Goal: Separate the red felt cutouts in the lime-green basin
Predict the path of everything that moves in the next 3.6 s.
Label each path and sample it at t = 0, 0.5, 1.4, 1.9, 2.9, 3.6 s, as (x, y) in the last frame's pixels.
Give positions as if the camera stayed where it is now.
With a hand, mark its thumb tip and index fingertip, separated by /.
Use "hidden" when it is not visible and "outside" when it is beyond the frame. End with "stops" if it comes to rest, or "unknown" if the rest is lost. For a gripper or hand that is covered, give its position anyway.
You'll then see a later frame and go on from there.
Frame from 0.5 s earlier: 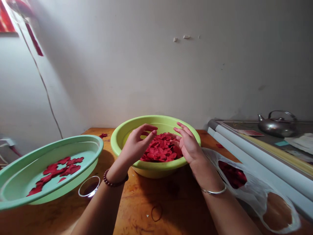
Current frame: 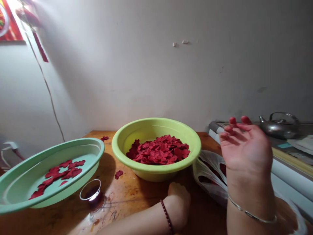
right hand: (237, 126)/(242, 119) (216, 116)/(201, 117) (162, 139)/(168, 138) (165, 134)/(166, 133) (161, 137)/(162, 136) (166, 133)/(166, 127)

